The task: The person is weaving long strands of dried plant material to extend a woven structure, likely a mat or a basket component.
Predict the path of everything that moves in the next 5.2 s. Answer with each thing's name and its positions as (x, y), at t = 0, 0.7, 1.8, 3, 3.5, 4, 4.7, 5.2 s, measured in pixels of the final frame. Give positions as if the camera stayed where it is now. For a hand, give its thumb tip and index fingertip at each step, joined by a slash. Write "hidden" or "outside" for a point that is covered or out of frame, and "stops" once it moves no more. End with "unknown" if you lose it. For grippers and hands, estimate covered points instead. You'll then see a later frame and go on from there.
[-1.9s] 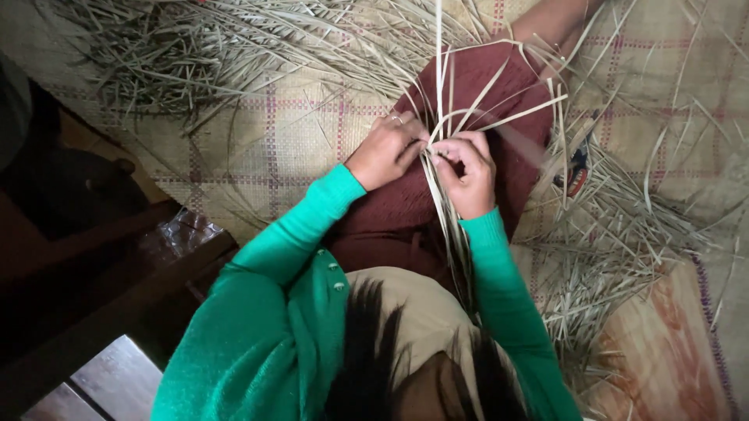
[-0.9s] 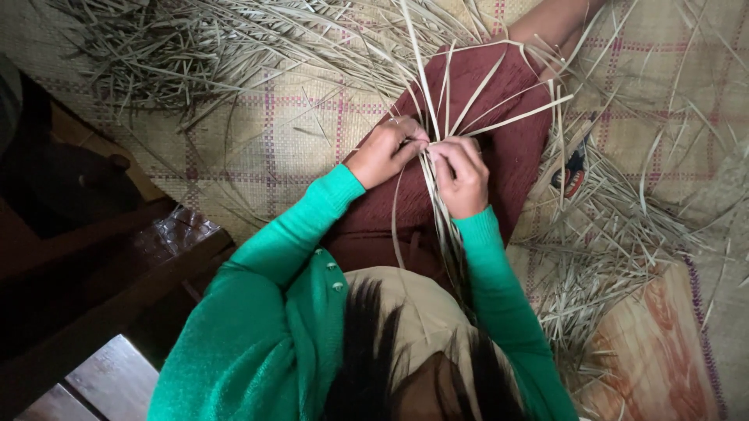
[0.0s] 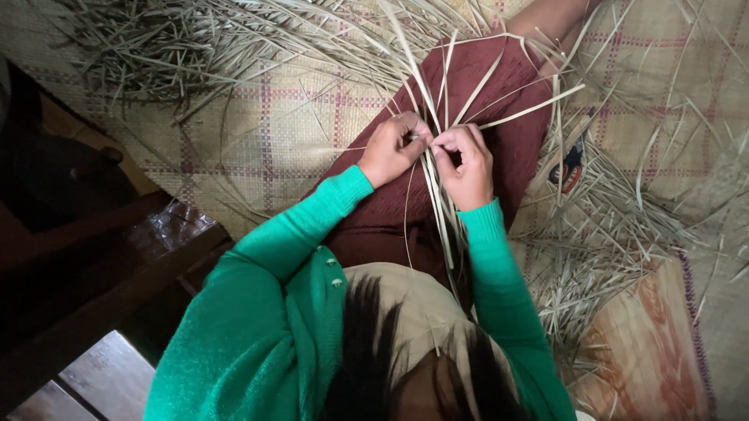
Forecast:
woven bundle of dried strands: (432, 143) (436, 141) (421, 146) (423, 138) (430, 146) (429, 139) (429, 134) (421, 130)
left hand: (429, 142)/(423, 140) (427, 142)/(428, 138) (416, 141)/(416, 139) (422, 146)/(414, 137) (437, 145)/(420, 148) (433, 138)/(422, 140) (437, 136)/(417, 143) (410, 118)/(399, 125)
right hand: (437, 146)/(436, 144) (443, 135)/(434, 135) (407, 171)/(413, 172) (403, 175)/(411, 174) (491, 136)/(496, 136) (525, 76)/(535, 70) (563, 86)/(565, 87) (616, 97)/(616, 96)

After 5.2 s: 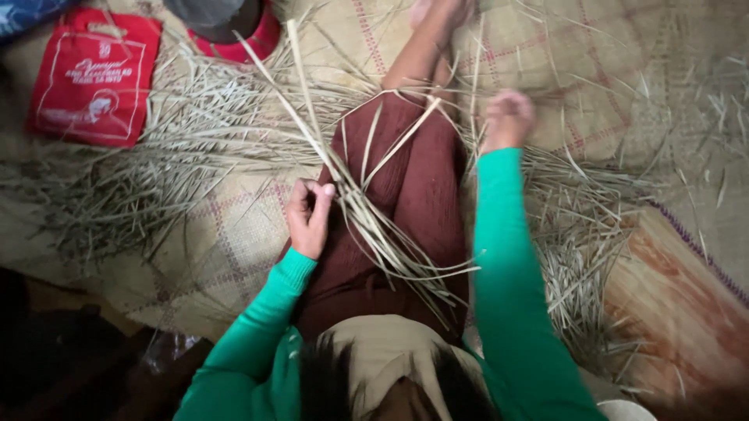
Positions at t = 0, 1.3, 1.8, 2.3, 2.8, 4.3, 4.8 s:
single dried plant strand: (475, 105) (384, 180) (385, 183) (378, 187) (395, 171) hidden hidden
left hand: (331, 187)/(326, 195) (339, 208)/(334, 205) (349, 203)/(345, 198) (349, 200)/(348, 198) (346, 198)/(347, 197) (351, 204)/(349, 201) (354, 199)/(352, 198)
right hand: (510, 95)/(508, 94) (363, 193)/(359, 191) (367, 194)/(360, 190) (369, 203)/(359, 193) (348, 194)/(342, 195) (347, 158)/(338, 148) (351, 192)/(358, 185)

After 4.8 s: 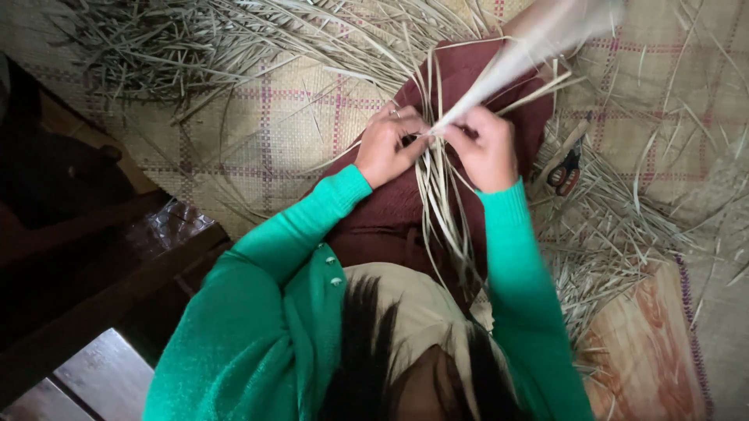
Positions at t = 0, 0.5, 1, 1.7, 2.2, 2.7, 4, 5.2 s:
left hand: (430, 141)/(429, 139) (432, 137)/(424, 141) (440, 150)/(430, 143) (439, 144)/(430, 147) (428, 139)/(431, 142) (438, 139)/(426, 143) (411, 142)/(425, 124) (425, 138)/(429, 129)
right hand: (435, 132)/(447, 127) (428, 167)/(436, 161) (447, 142)/(436, 141) (447, 128)/(449, 122) (424, 164)/(423, 161) (445, 165)/(435, 161) (423, 139)/(422, 138) (476, 229)/(466, 218)

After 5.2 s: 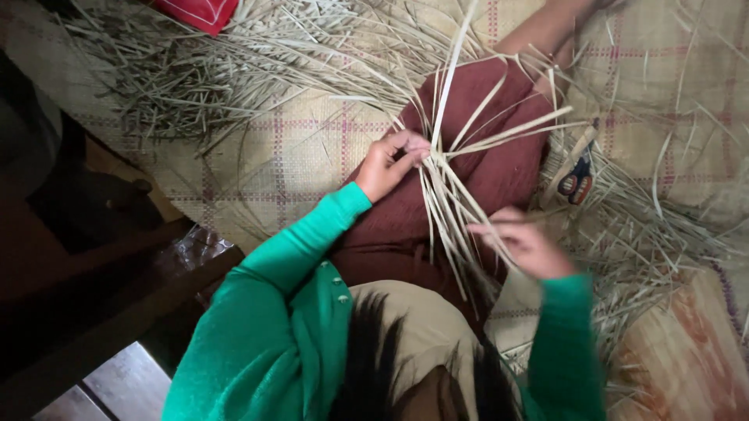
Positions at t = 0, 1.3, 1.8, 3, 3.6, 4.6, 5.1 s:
woven bundle of dried strands: (433, 156) (428, 164) (432, 160) (424, 163) (447, 167) (442, 164) (433, 160)
single dried plant strand: hidden hidden hidden hidden hidden (534, 70) (692, 95)
left hand: (428, 155)/(431, 146) (392, 83)/(382, 92) (438, 161)/(436, 147) (427, 161)/(416, 162) (460, 171)/(447, 174) (453, 168)/(444, 172) (442, 158)/(427, 153)
right hand: (485, 239)/(475, 229) (422, 189)/(433, 186) (421, 190)/(431, 184) (461, 246)/(453, 211) (584, 87)/(600, 88) (535, 78)/(536, 76) (705, 89)/(723, 84)

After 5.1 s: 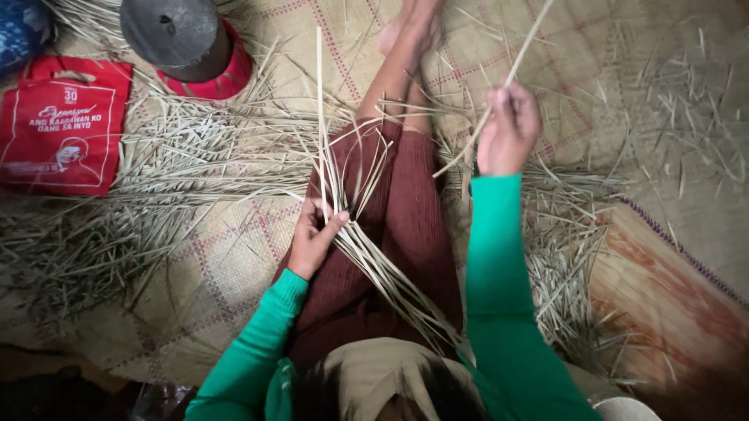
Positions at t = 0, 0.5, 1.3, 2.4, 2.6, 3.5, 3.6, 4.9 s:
single dried plant strand: (495, 99) (336, 217) (354, 218) (362, 208) (365, 214) hidden hidden hidden
left hand: (345, 216)/(333, 217) (332, 241)/(311, 218) (346, 223)/(340, 216) (341, 223)/(339, 219) (343, 224)/(338, 219) (346, 227)/(346, 224) (344, 224)/(347, 223) (351, 229)/(346, 223)
right hand: (500, 93)/(509, 85) (344, 215)/(340, 214) (350, 220)/(346, 218) (353, 223)/(343, 218) (349, 221)/(344, 219) (342, 230)/(338, 230) (344, 232)/(340, 229) (348, 199)/(349, 185)

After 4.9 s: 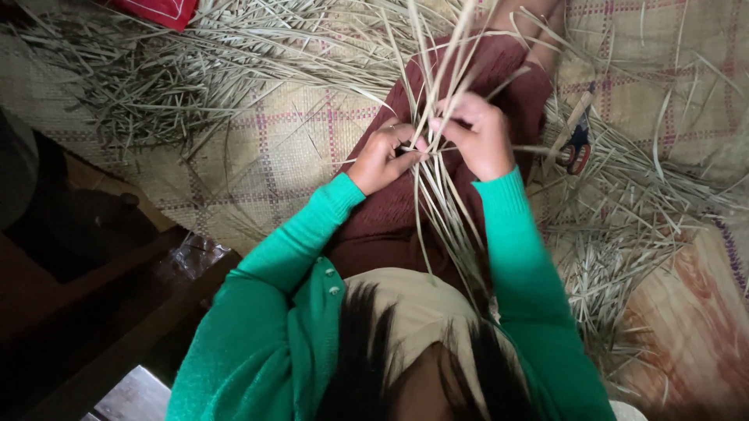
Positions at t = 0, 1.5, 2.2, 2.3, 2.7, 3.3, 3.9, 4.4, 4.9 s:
left hand: (424, 158)/(422, 150) (423, 156)/(422, 148) (424, 141)/(417, 140) (428, 148)/(418, 143) (424, 145)/(417, 141) (426, 148)/(419, 147) (421, 140)/(419, 142) (422, 138)/(417, 135) (428, 153)/(421, 150)
right hand: (430, 123)/(437, 107) (423, 173)/(422, 161) (437, 149)/(429, 150) (439, 136)/(430, 138) (454, 118)/(454, 106) (434, 131)/(433, 130) (431, 163)/(428, 162) (419, 171)/(436, 162) (431, 145)/(428, 154)

